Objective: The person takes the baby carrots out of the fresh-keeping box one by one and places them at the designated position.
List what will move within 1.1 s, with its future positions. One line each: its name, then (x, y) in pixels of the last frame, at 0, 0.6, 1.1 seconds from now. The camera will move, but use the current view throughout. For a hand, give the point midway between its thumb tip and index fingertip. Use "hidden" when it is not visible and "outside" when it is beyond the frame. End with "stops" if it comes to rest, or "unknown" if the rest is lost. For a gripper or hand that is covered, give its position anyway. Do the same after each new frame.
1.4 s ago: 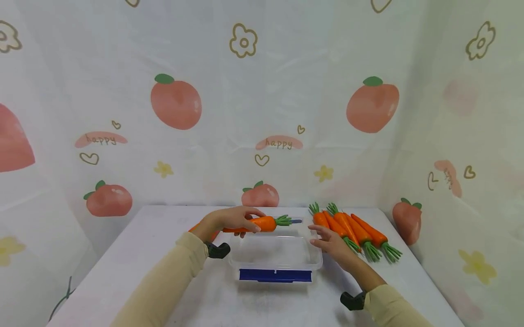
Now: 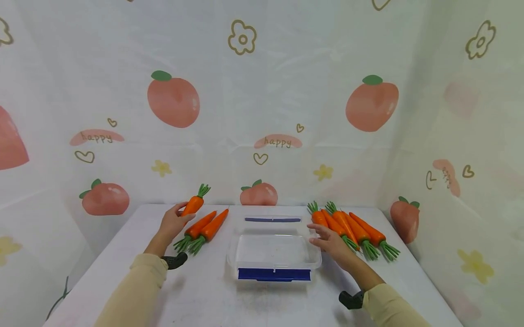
orange toy carrot: (192, 206) (184, 220) (182, 224)
left hand: (187, 210) (177, 224) (175, 229)

